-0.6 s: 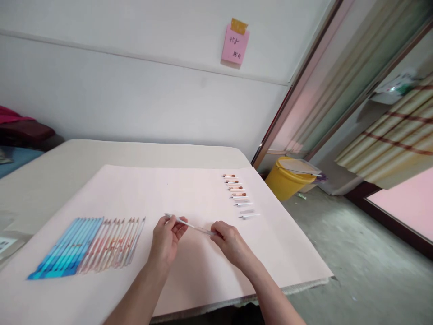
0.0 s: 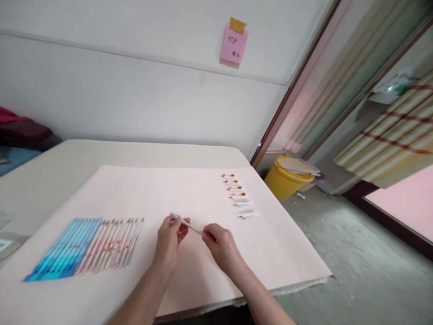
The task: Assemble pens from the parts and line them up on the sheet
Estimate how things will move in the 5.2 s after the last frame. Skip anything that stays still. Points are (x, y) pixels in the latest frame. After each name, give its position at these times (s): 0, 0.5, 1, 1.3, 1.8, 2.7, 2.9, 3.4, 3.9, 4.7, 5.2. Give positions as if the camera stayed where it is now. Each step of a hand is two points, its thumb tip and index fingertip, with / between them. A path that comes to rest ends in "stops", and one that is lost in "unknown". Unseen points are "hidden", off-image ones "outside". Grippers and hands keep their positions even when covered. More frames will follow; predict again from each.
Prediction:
translucent pen barrel: (196, 230) (194, 227) (197, 230) (195, 230) (194, 232) (192, 231) (192, 232) (193, 233) (192, 237) (195, 241) (187, 240)
left hand: (183, 216)/(182, 218) (182, 215)/(182, 217) (182, 215)/(183, 216) (184, 215)/(184, 216) (181, 214)/(179, 212) (182, 214)/(176, 208) stops
right hand: (208, 237)/(205, 240) (205, 234)/(199, 232) (203, 236)/(199, 233) (203, 237)/(201, 246) (202, 237)/(196, 239) (197, 238)/(193, 241) (197, 239)/(193, 242) (197, 238)/(194, 241) (196, 235)/(190, 240) (196, 238)/(193, 242) (188, 248)/(187, 245)

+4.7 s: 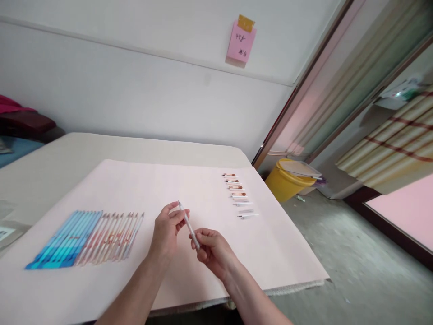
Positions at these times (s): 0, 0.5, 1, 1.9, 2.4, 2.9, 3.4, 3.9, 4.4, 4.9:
white pen (refill with tip section): (189, 226) (184, 226) (152, 247) (138, 235) (136, 237) (142, 234) stops
translucent pen barrel: (194, 237) (186, 236) (152, 258) (133, 247) (131, 249) hidden hidden hidden hidden hidden
white pen (refill with tip section): (248, 216) (248, 216) (248, 216) (248, 216) (248, 216) (248, 216) (248, 216) (234, 216) (199, 224) (195, 225)
left hand: (185, 211)/(179, 204) (185, 212)/(175, 205) (211, 237)/(213, 229) (211, 241)/(214, 237) (211, 241)/(214, 239) (209, 232)/(214, 231) (210, 230)/(212, 229) (205, 229)/(204, 227) (204, 234)/(206, 234) (200, 229)/(201, 228)
right hand: (195, 235)/(191, 239) (187, 245)/(185, 242) (154, 260)/(152, 249) (140, 254)/(137, 245) (138, 256)/(133, 245) unknown

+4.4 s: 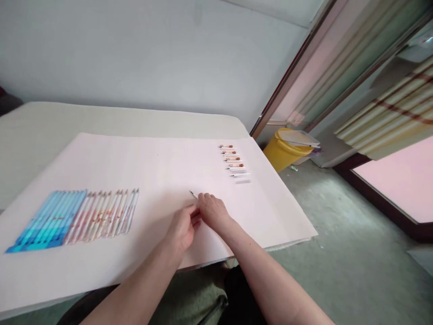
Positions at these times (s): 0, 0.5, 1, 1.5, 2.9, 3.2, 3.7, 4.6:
white pen (refill with tip section): (196, 197) (191, 198) (190, 201) (206, 220) (185, 208) (179, 205) (162, 194) (167, 193)
translucent pen barrel: (243, 181) (243, 181) (243, 181) (243, 181) (243, 181) (235, 180) (231, 186) (183, 211)
translucent pen tip section: hidden (198, 203) (198, 194) (212, 189) (189, 193) (182, 191) (160, 183) (158, 180)
left hand: (200, 206)/(202, 205) (196, 202)/(197, 200) (193, 199)/(194, 198) (211, 211)/(211, 216) (190, 196)/(191, 195) (183, 195)/(185, 195) (162, 186)/(162, 186) (164, 182)/(165, 184)
right hand: (203, 207)/(201, 201) (199, 206)/(199, 200) (200, 197)/(201, 194) (215, 185)/(218, 181) (189, 200)/(186, 195) (242, 183)/(236, 175) (236, 188)/(234, 190) (186, 218)/(187, 219)

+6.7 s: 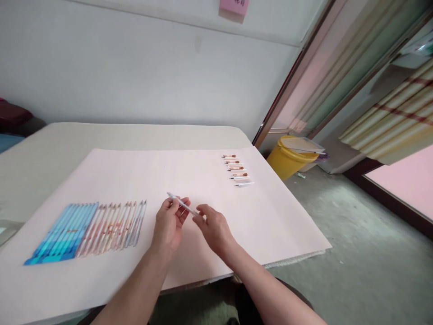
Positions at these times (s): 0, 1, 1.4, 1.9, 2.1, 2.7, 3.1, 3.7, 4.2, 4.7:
white pen (refill with tip section): (184, 205) (183, 207) (183, 209) (184, 210) (183, 212) (183, 210) (181, 210) (182, 214) (165, 220) (149, 225)
translucent pen barrel: (193, 211) (190, 213) (188, 216) (190, 221) (188, 222) (187, 222) (185, 221) (184, 225) hidden hidden
left hand: (180, 198)/(180, 199) (180, 197)/(180, 200) (179, 198)/(176, 197) (180, 198)/(178, 196) (179, 198)/(176, 197) (177, 198)/(176, 193) (175, 198)/(173, 193) (176, 198)/(171, 192) (197, 210)/(200, 200) (206, 231)/(212, 229)
right hand: (198, 217)/(195, 214) (196, 219)/(195, 218) (193, 217)/(192, 227) (193, 217)/(188, 223) (191, 217)/(187, 224) (190, 220)/(185, 223) (190, 217)/(186, 222) (187, 222)/(189, 224) unknown

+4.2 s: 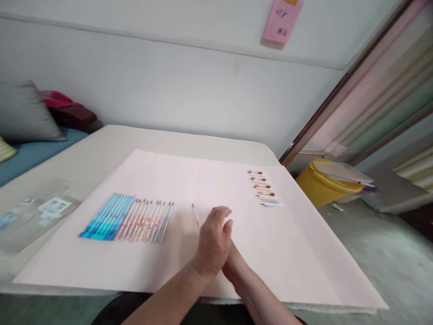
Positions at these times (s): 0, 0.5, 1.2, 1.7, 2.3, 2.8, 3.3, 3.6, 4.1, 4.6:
white pen (refill with tip section): (192, 224) (175, 226) (170, 225) (169, 225) (169, 224) (172, 223) stops
white pen (refill with tip section): (271, 205) (271, 205) (271, 205) (271, 205) (271, 205) (271, 205) (267, 203) (266, 204) (266, 208) (255, 210)
left hand: (230, 220)/(233, 212) (236, 244)/(242, 244) (236, 247)/(236, 245) (235, 247)/(235, 246) (228, 243)/(233, 245) (222, 237)/(232, 235) (221, 240)/(231, 243) (220, 240)/(230, 242) (220, 240)/(231, 244) (232, 239)/(237, 238)

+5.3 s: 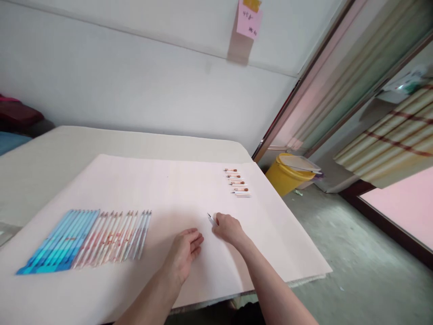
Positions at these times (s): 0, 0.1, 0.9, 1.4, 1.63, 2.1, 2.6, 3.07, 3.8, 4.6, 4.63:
white pen (refill with tip section): (212, 219) (209, 220) (197, 220) (193, 218) (193, 217) (198, 224) (195, 224) (188, 217) (186, 218) (188, 221) (188, 221)
translucent pen tip section: (214, 218) (212, 219) (180, 216) (177, 212) (180, 212) (190, 217) (182, 215) (178, 209) (176, 212) stops
left hand: (199, 231)/(198, 229) (199, 231)/(199, 229) (180, 214)/(179, 212) (178, 211)/(176, 210) (181, 210)/(179, 210) (197, 218)/(197, 219) (188, 213)/(186, 214) (186, 209)/(186, 211) (181, 214)/(181, 213) stops
right hand: (219, 227)/(217, 224) (215, 229)/(214, 226) (207, 223)/(198, 223) (204, 223)/(196, 224) (204, 222)/(197, 224) (206, 215)/(200, 213) (208, 214)/(199, 218) (200, 225)/(198, 233) (228, 204)/(224, 206) (247, 201)/(246, 196) (247, 201)/(246, 197)

